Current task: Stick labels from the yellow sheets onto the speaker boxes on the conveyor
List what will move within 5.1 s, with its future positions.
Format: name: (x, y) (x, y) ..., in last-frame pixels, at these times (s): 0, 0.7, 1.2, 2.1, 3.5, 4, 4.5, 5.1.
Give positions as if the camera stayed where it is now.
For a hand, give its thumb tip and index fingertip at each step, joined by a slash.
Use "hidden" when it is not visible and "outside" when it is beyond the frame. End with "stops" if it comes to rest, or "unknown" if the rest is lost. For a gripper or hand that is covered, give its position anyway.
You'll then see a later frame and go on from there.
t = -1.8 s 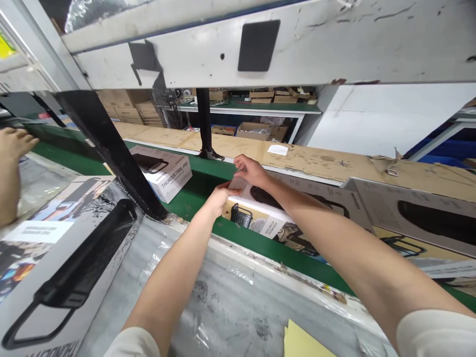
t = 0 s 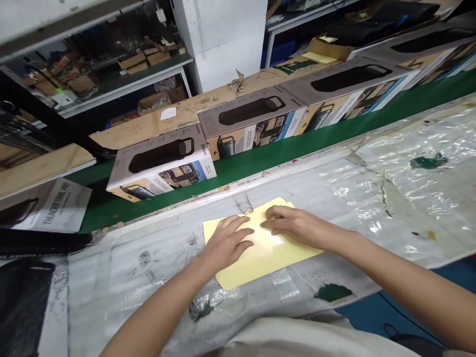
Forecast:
speaker box: (160, 165) (160, 165) (168, 170) (160, 172) (141, 175) (128, 175) (105, 185) (102, 187)
yellow label sheet: (260, 243) (245, 228) (245, 228) (245, 228) (263, 243) (224, 242) stops
left hand: (252, 243)/(254, 233) (201, 192)/(215, 187) (142, 146)/(147, 148) (141, 146)/(146, 145) (261, 260)/(263, 249) (184, 160)/(169, 148) (150, 172)/(142, 162) (148, 173)/(139, 159)
right hand: (272, 225)/(265, 230) (260, 189)/(268, 194) (145, 139)/(144, 132) (146, 153)/(146, 137) (281, 250)/(277, 255) (229, 180)/(235, 177) (144, 159)/(146, 150) (144, 159)/(149, 159)

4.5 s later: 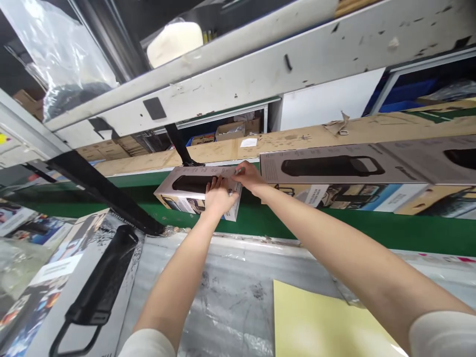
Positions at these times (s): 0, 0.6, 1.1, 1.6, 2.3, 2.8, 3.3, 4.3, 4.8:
speaker box: (335, 177) (335, 177) (335, 177) (335, 177) (335, 177) (335, 177) (335, 177) (287, 174) (287, 176)
yellow label sheet: (327, 325) (327, 325) (327, 325) (327, 325) outside outside outside stops
left hand: (232, 191)/(227, 179) (230, 191)/(225, 176) (230, 192)/(232, 189) (351, 304)/(343, 291) outside outside (315, 239)/(316, 240) (279, 188)/(279, 177) (300, 204)/(297, 188)
right hand: (232, 178)/(237, 171) (229, 177)/(231, 178) (272, 232)/(279, 231) outside (383, 335)/(378, 348) (396, 346)/outside (353, 237)/(353, 235) (282, 177)/(284, 173) (407, 331)/(389, 333)

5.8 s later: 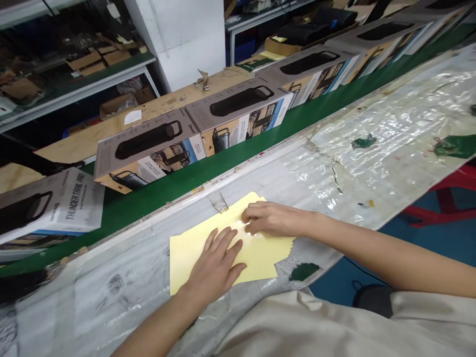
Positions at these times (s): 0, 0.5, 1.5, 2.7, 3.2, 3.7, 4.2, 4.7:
speaker box: (149, 151) (149, 151) (156, 159) (133, 160) (126, 164) (126, 164) (136, 168) (137, 183)
yellow label sheet: (229, 246) (252, 252) (229, 240) (229, 240) (229, 244) (251, 248) (218, 236) (218, 236)
left hand: (243, 263)/(243, 244) (248, 275)/(245, 255) (98, 172)/(99, 170) (99, 165)/(91, 167) (238, 253)/(242, 246) (235, 263)/(250, 256) (106, 141)/(113, 141) (99, 164)/(109, 164)
right hand: (249, 226)/(251, 233) (220, 213)/(232, 211) (87, 172)/(74, 167) (256, 235)/(252, 236) (259, 239)/(253, 246) unknown

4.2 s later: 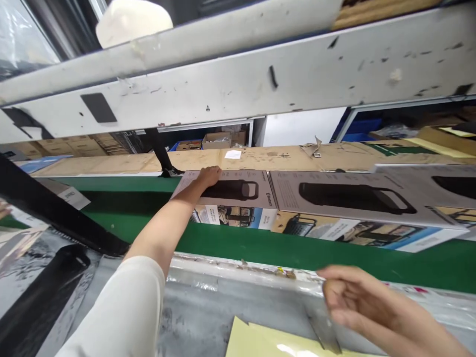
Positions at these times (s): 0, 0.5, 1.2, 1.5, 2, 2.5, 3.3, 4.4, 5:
speaker box: (227, 198) (224, 215) (216, 211) (206, 206) (195, 205) (195, 205) (195, 205) (158, 204) (154, 203)
yellow label sheet: (279, 343) (279, 343) (279, 343) (279, 343) outside outside outside stops
left hand: (220, 168)/(223, 169) (206, 183)/(210, 185) (205, 183)/(209, 180) (211, 184)/(208, 180) outside outside (294, 288)/(284, 257) (195, 203)/(188, 191) (191, 203)/(185, 190)
right hand: (312, 282)/(296, 264) (212, 180)/(214, 172) (210, 188)/(212, 174) (283, 243)/(275, 223) outside outside outside (193, 195)/(200, 188) (192, 189)/(194, 192)

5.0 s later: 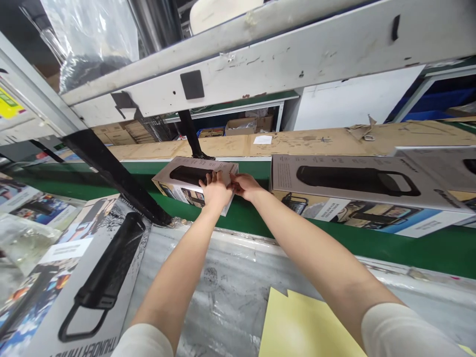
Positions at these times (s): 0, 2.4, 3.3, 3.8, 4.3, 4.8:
speaker box: (193, 182) (168, 174) stops
right hand: (228, 171)/(228, 174) outside outside (321, 334)/(313, 330) (331, 338)/(326, 342) (347, 337)/(351, 354)

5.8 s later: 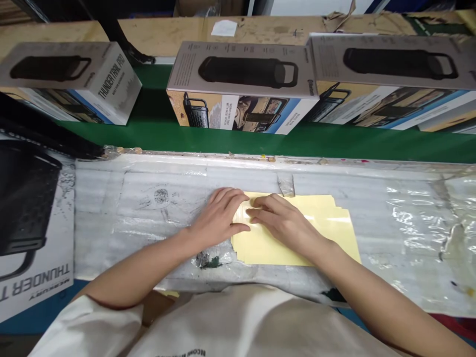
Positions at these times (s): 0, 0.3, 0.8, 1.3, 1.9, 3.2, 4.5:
speaker box: (242, 86) (242, 86) (242, 86) (242, 86) (223, 91) (216, 88) (216, 94)
left hand: (249, 227)/(252, 201) (249, 228)/(251, 201) (249, 228)/(251, 202) (247, 223)/(249, 208) (207, 107)/(208, 90) (224, 120)/(229, 100) (139, 76)/(140, 71)
right hand: (255, 214)/(247, 215) (253, 210)/(244, 212) (255, 212)/(242, 212) (275, 187)/(280, 194) (213, 95)/(196, 82) (250, 222)/(243, 225) (128, 56)/(131, 42)

